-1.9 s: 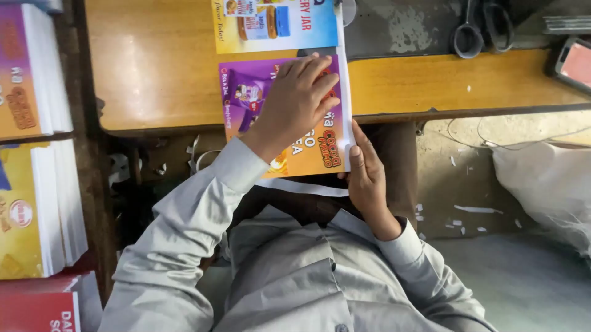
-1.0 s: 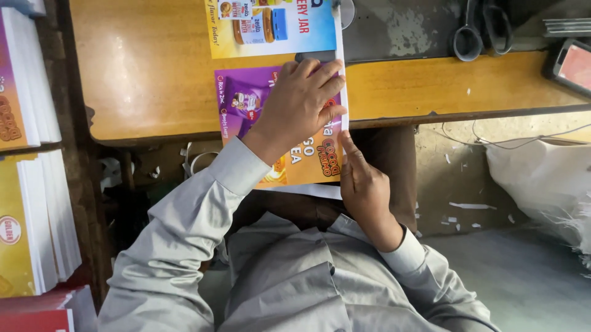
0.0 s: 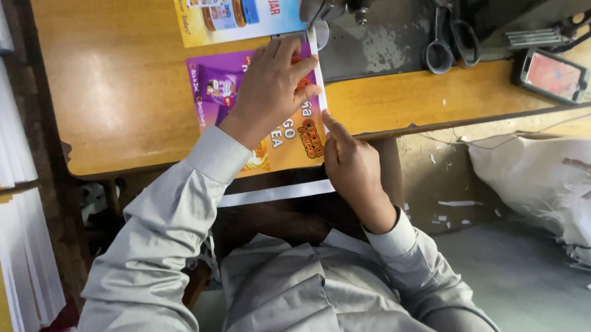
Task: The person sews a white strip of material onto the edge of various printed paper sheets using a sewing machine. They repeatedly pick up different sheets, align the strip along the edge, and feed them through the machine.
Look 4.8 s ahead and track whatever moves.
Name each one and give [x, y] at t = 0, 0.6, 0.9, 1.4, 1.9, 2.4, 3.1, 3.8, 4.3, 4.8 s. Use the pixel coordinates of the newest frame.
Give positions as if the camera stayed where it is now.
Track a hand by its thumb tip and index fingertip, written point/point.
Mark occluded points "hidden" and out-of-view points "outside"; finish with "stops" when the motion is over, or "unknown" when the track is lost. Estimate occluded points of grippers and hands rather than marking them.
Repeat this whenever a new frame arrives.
purple and orange printed sheet: [257, 111] [256, 105] [254, 107] [256, 103] [253, 91] [245, 65] [248, 57] [276, 59] [263, 61] [248, 63]
long white strip: [322, 100] [324, 109] [324, 124] [324, 116] [323, 114] [321, 112] [329, 114] [332, 101] [332, 105] [332, 108]
left hand: [319, 89]/[310, 63] [319, 85]/[311, 58] [319, 86]/[313, 82] [332, 129]/[320, 99] [329, 118]/[317, 90] [324, 91]/[310, 71] [324, 107]/[335, 93] [326, 112]/[327, 81] unknown
right hand: [333, 139]/[324, 115] [330, 144]/[327, 120] [331, 163]/[333, 134] [333, 172]/[330, 143] [329, 162]/[324, 129] [329, 152]/[326, 125] [330, 154]/[333, 129] [336, 161]/[344, 125] unknown

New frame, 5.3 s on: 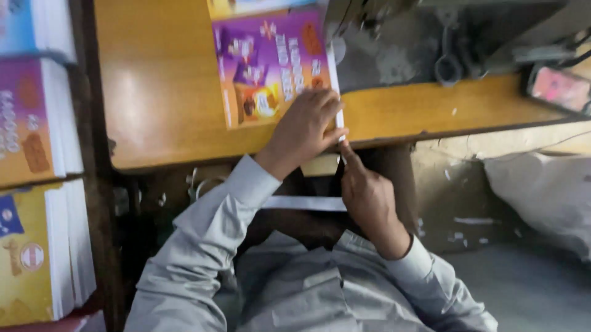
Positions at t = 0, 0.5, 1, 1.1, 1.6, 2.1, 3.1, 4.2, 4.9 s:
purple and orange printed sheet: [275, 66] [275, 71] [274, 59] [274, 57] [273, 44] [273, 47] [266, 36] stops
yellow biscuit advert sheet: [26, 254] [26, 254] [26, 254] [26, 254] [26, 254] [26, 254] [26, 254] [26, 254] outside
long white strip: [340, 120] [341, 124] [339, 105] [338, 103] [343, 104] [341, 106] [342, 122] [342, 121] [334, 127]
left hand: [347, 132]/[342, 110] [345, 135]/[341, 116] [332, 106]/[334, 97] [330, 99]/[333, 93] [337, 93]/[346, 84] [331, 92]/[344, 83] [352, 139]/[340, 110] [349, 127]/[345, 95] [65, 267]/[28, 266]
right hand: [348, 172]/[343, 143] [351, 168]/[343, 140] [349, 145]/[342, 118] [350, 140]/[342, 114] [347, 138]/[350, 109] [348, 150]/[345, 121] [351, 176]/[346, 145] [352, 170]/[349, 145] [349, 175]/[340, 155]

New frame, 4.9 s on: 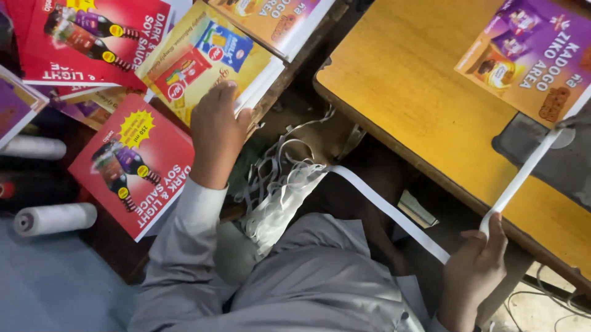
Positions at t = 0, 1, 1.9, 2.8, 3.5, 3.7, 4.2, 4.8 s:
yellow biscuit advert sheet: [203, 66] [426, 142] [471, 149] [476, 151] [485, 139] [496, 130] [510, 112] [535, 85]
long white strip: [513, 189] [514, 198] [507, 208] [513, 203] [514, 199] [517, 196] [529, 175] [547, 152]
left hand: [246, 109]/[235, 88] [470, 180]/[480, 173] [509, 193]/[522, 178] [527, 189]/[542, 172] [523, 188]/[542, 165] [523, 188]/[537, 172] [498, 177]/[518, 184] [532, 142]/[539, 149]
right hand: [484, 236]/[492, 215] [480, 242]/[501, 222] [489, 239]/[504, 219] [476, 241]/[500, 221] [483, 234]/[509, 214] [490, 230]/[515, 210] [504, 214]/[518, 190] [528, 179]/[536, 160]

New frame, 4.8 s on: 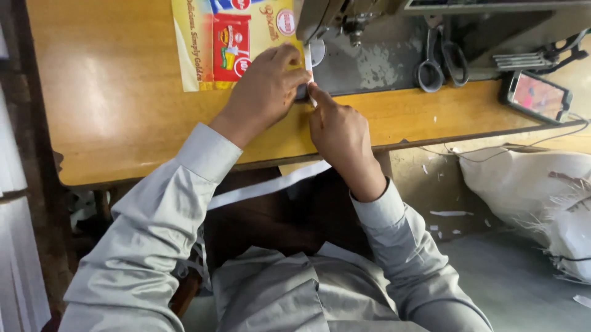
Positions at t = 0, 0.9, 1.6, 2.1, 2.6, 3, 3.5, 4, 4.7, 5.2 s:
yellow biscuit advert sheet: [240, 39] [244, 46] [245, 48] [256, 59] [228, 13] stops
long white strip: [310, 78] [316, 122] [314, 121] [320, 134] [318, 137] [318, 135] [318, 122] [319, 137] [318, 151] [310, 155]
left hand: [293, 80]/[302, 81] [312, 94]/[307, 99] [309, 103]/[313, 94] [322, 115]/[309, 99] [327, 145]/[313, 124] [326, 148]/[318, 123] [330, 134]/[317, 107] [320, 120]/[313, 98] outside outside
right hand: [318, 110]/[312, 88] [328, 166]/[323, 138] [327, 171]/[320, 142] [336, 185]/[328, 153] [327, 186]/[325, 161] [328, 189]/[326, 161] [327, 181]/[322, 149] [329, 179]/[325, 154] [324, 179]/[323, 158] [323, 184]/[316, 161]

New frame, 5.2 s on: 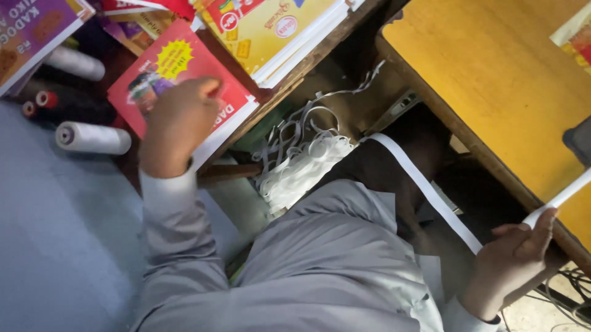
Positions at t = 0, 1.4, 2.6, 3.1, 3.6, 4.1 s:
red soy sauce advert sheet: [175, 92] [527, 132] [546, 132] [577, 119] outside outside
long white strip: [557, 201] [567, 210] [575, 199] [584, 194] outside outside
left hand: [209, 105]/[206, 110] [531, 224]/[575, 191] [571, 208]/outside [576, 198]/outside [590, 178]/outside outside
right hand: [528, 228]/[555, 209] [537, 228]/[575, 215] [520, 233]/[555, 216] [533, 229]/[570, 211] [567, 209]/outside outside

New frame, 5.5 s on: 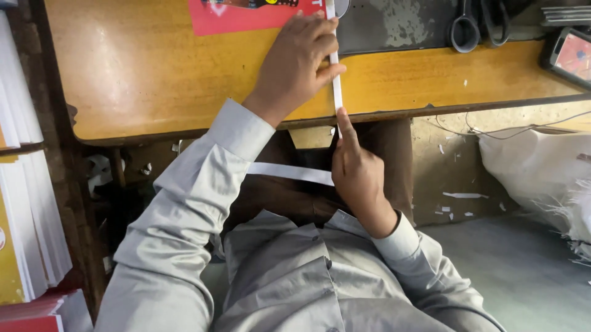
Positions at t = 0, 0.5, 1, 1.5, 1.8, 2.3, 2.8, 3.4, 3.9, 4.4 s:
red soy sauce advert sheet: [254, 14] outside outside outside hidden hidden hidden hidden hidden hidden
long white strip: [337, 92] [337, 95] [337, 99] [337, 92] [338, 89] [338, 81] [338, 81] [338, 79] [340, 66] [341, 54]
left hand: [343, 70]/[331, 56] [344, 102]/[333, 79] [343, 82]/[334, 60] [346, 106]/[337, 81] [346, 100]/[337, 78] [345, 89]/[338, 65] [343, 63]/[334, 37] [337, 40]/[325, 26] unknown
right hand: [343, 144]/[343, 114] [345, 152]/[343, 121] [345, 147]/[344, 117] [345, 149]/[344, 117] [345, 146]/[345, 114] [345, 138]/[345, 106] [345, 126]/[344, 94] [347, 135]/[347, 105] unknown

